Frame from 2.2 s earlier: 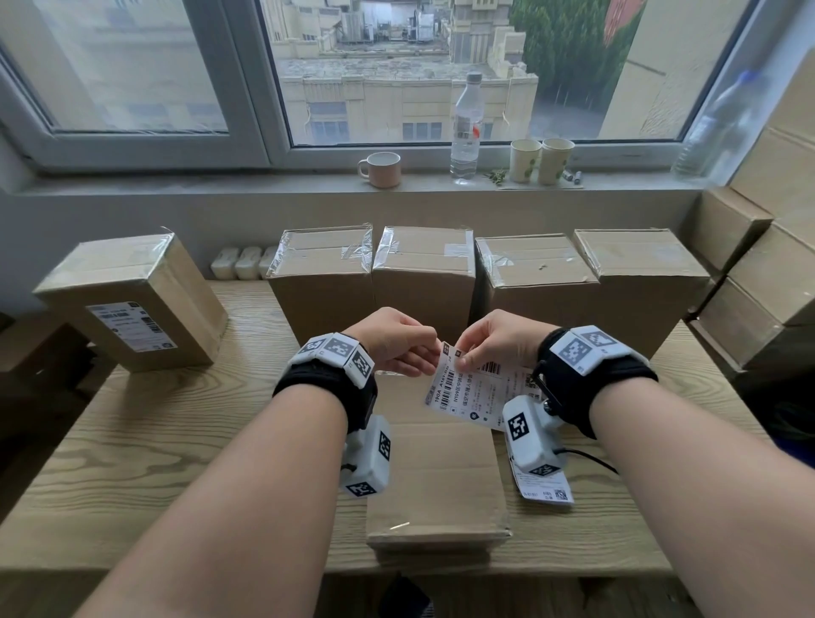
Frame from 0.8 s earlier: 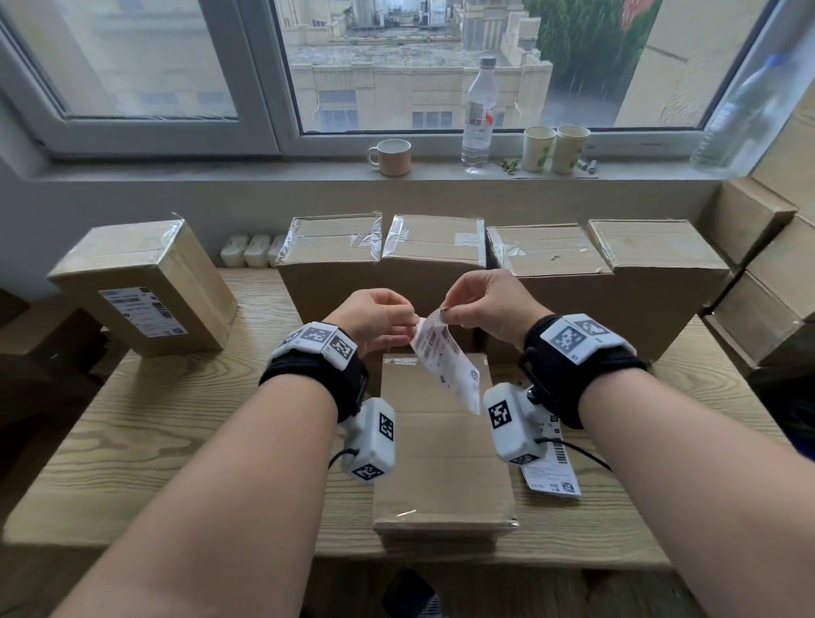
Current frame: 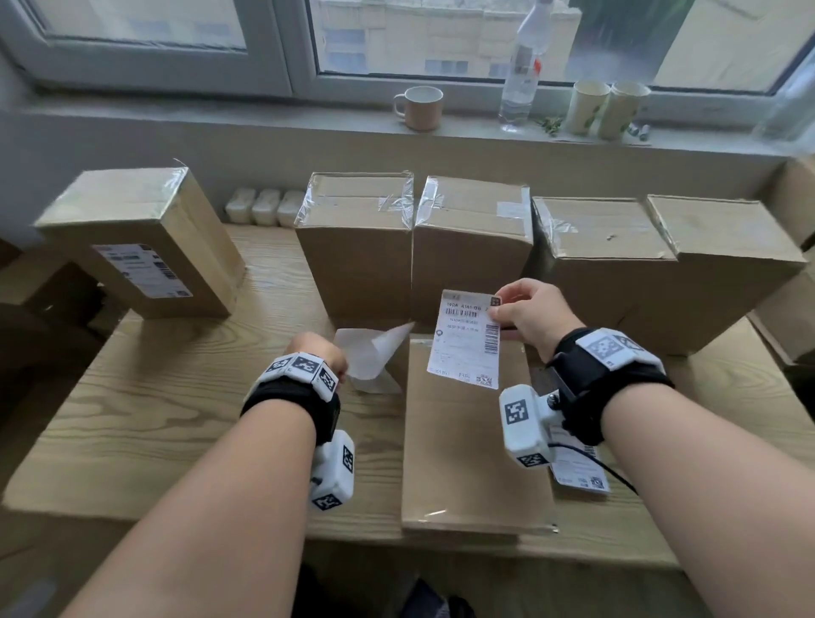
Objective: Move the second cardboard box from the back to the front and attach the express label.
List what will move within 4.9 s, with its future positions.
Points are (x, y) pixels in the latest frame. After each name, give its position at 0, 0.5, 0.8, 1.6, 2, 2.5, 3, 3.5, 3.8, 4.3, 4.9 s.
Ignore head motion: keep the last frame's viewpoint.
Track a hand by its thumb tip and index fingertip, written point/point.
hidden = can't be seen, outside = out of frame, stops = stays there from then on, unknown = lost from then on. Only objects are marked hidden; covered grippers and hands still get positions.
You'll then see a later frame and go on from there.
taped cardboard box: (471, 436) (471, 436) (471, 436) (471, 436) (471, 436) (471, 436) (466, 434) (428, 428) (335, 403) (201, 318) (230, 273)
white express label: (465, 339) (473, 387) (477, 410) (474, 409) (471, 411) (472, 414) (473, 413) (428, 413) (326, 386) (183, 331) (214, 305)
translucent label backing paper: (371, 353) (386, 372) (377, 372) (354, 374) stops
left hand: (337, 379)/(336, 377) (389, 343)/(388, 343) (447, 377)/(436, 370) (459, 381)/(437, 374) (452, 353)/(422, 356) (455, 438)/(412, 330) (447, 441)/(410, 365) (418, 333)/(367, 342) (301, 303)/(267, 324) (160, 298)/(143, 296) (182, 306)/(168, 285)
right hand: (491, 314)/(497, 303) (492, 359)/(496, 345) (495, 378)/(501, 364) (483, 363)/(512, 335) (493, 352)/(518, 339) (480, 429)/(516, 416) (485, 439)/(506, 414) (465, 380)/(501, 390) (356, 344)/(404, 357) (256, 308)/(263, 302) (282, 288)/(292, 278)

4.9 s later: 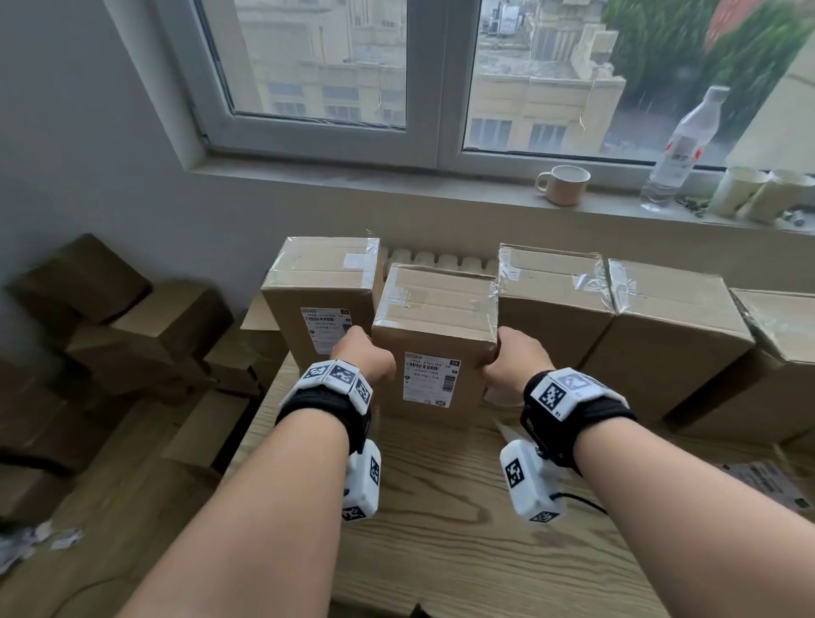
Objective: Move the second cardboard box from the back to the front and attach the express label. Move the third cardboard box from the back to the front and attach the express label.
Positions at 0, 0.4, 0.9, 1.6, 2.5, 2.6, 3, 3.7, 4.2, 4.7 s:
taped cardboard box: (436, 347) (430, 327) (418, 311) stops
taped cardboard box: (551, 310) (551, 310) (551, 310) (546, 316) (558, 345) (566, 346) (614, 388) (633, 523) (626, 514) (630, 524)
white express label: (430, 380) (426, 355) (422, 339) stops
white express label: hidden hidden hidden hidden hidden hidden hidden hidden (748, 490) (721, 484)
left hand: (390, 376)/(370, 352) (409, 326)/(382, 332) (430, 334)/(431, 337) (521, 307)/(509, 307) (529, 315)/(507, 326) (536, 305)/(506, 312) (578, 271)/(529, 285) (588, 434)/(564, 428) (617, 420)/(563, 379) (633, 430)/(589, 405)
right hand: (484, 365)/(488, 354) (457, 316)/(476, 341) (496, 315)/(494, 332) (612, 325)/(605, 315) (623, 340)/(615, 357) (633, 328)/(629, 350) (676, 292)/(694, 307) (674, 418)/(689, 442) (739, 444)/(733, 445) (739, 487)/(759, 477)

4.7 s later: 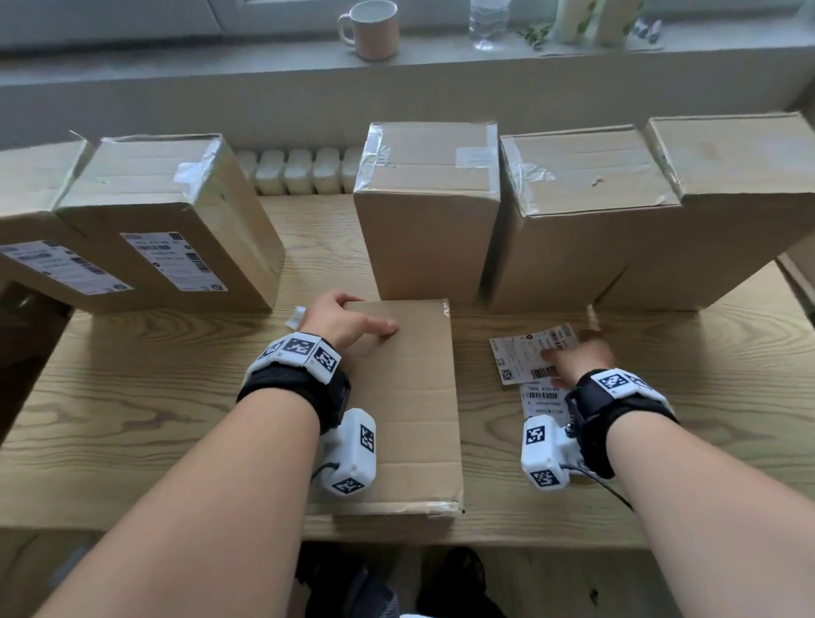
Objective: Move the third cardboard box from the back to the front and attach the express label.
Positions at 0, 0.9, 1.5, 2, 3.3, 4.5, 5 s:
white express label: (531, 354) (485, 314) (443, 323) (439, 352) (430, 354) (433, 270) (385, 271)
translucent label backing paper: hidden hidden hidden hidden hidden (366, 283) (282, 321)
left hand: (395, 321)/(364, 302) (475, 249)/(469, 241) (422, 259)/(424, 267) (412, 277)/(416, 293) (402, 288)/(431, 280) (339, 303)/(333, 278) (232, 333)/(234, 330)
right hand: (540, 356)/(568, 341) (486, 264)/(493, 265) (440, 272)/(445, 270) (429, 303)/(439, 292) (429, 291)/(434, 287) (461, 263)/(473, 250) (428, 274)/(426, 249)

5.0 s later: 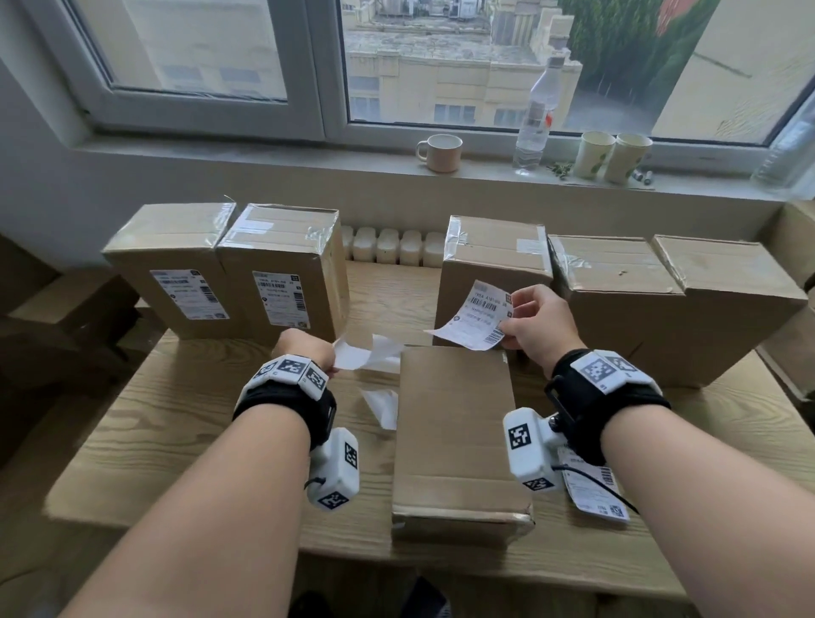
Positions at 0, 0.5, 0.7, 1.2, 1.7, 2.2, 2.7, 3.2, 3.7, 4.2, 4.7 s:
taped cardboard box: (458, 442) (458, 442) (458, 442) (458, 442) (458, 442) (458, 442) (458, 442) (458, 442) (458, 442) (457, 438) (402, 380)
white express label: (474, 317) (445, 344) (448, 368) (465, 404) (465, 413) (467, 410) (465, 411) (466, 411) (465, 420) (466, 416) (405, 376)
translucent label backing paper: (367, 354) (351, 392) (345, 392) (332, 391) stops
left hand: (329, 359)/(330, 357) (342, 384)/(342, 381) (390, 363)/(387, 362) (441, 407)/(434, 394) (445, 417)/(435, 397) (444, 404)/(422, 374) (449, 365)/(402, 339) (451, 386)/(400, 347) (460, 458)/(408, 358) (457, 421)/(384, 361) (386, 317)/(331, 313)
right hand: (503, 324)/(507, 304) (472, 352)/(472, 327) (472, 367)/(470, 339) (487, 404)/(480, 373) (476, 405)/(482, 375) (475, 404)/(508, 359) (474, 369)/(511, 371) (475, 387)/(508, 390) (459, 459)/(499, 418) (467, 431)/(494, 425) (418, 349)/(450, 359)

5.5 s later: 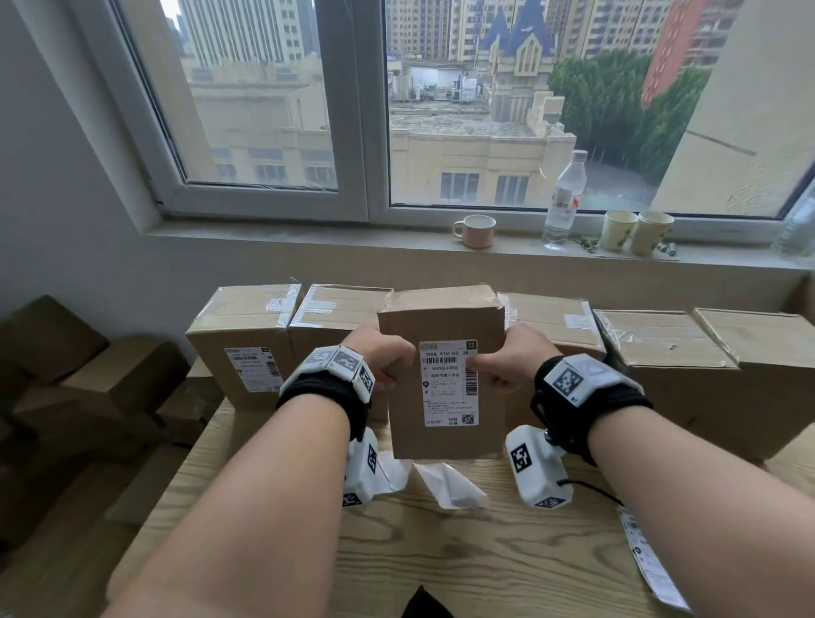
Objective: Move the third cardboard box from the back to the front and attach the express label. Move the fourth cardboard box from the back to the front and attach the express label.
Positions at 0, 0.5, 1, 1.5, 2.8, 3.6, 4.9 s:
taped cardboard box: (444, 376) (441, 354) (440, 346) (439, 357) (427, 355) stops
taped cardboard box: (556, 325) (556, 325) (556, 325) (556, 325) (555, 359) (592, 471) (558, 523)
white express label: (448, 382) (444, 374) (443, 378) (440, 391) (428, 386) stops
left hand: (412, 362)/(399, 352) (412, 358)/(400, 342) (407, 372)/(397, 366) (396, 375)/(388, 373) (517, 358)/(514, 333) (550, 375)/(520, 367) (591, 470)/(588, 452)
right hand: (463, 359)/(483, 368) (460, 359)/(476, 367) (457, 371)/(474, 362) (457, 382)/(474, 386) (601, 377)/(603, 351) (625, 379)/(642, 371) (658, 496)/(653, 482)

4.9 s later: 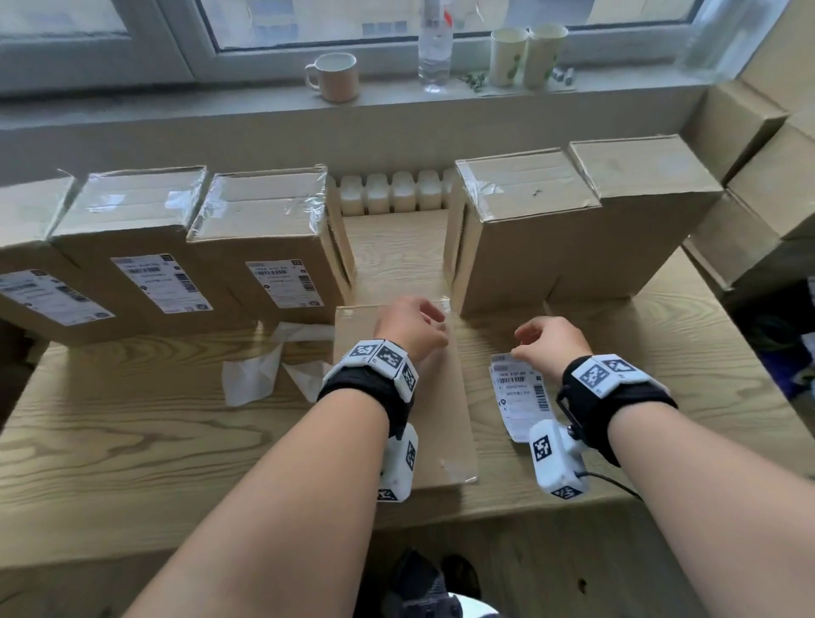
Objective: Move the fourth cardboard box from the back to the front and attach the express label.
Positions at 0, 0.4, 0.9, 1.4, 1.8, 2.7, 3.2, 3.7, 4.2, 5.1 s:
white express label: (520, 392) (516, 393) (507, 400) (508, 342) (495, 303) (456, 309) (440, 287) (396, 290) (386, 277) (372, 297)
translucent label backing paper: hidden hidden hidden hidden hidden hidden hidden (369, 251) (327, 300) (289, 342)
left hand: (444, 340)/(443, 322) (434, 320)/(429, 317) (430, 320)/(423, 313) (436, 320)/(436, 314) (486, 285)/(464, 252) (451, 267)/(448, 256) (420, 259)/(420, 255) (365, 279)/(364, 282) (296, 314)/(308, 303) (258, 348)/(258, 346)
right hand: (514, 351)/(513, 338) (513, 392)/(523, 353) (528, 369)/(520, 371) (538, 328)/(534, 322) (520, 296)/(520, 288) (447, 264)/(452, 244) (433, 251)/(446, 249) (440, 266)/(447, 252) (426, 274)/(426, 243) (418, 283)/(412, 264)

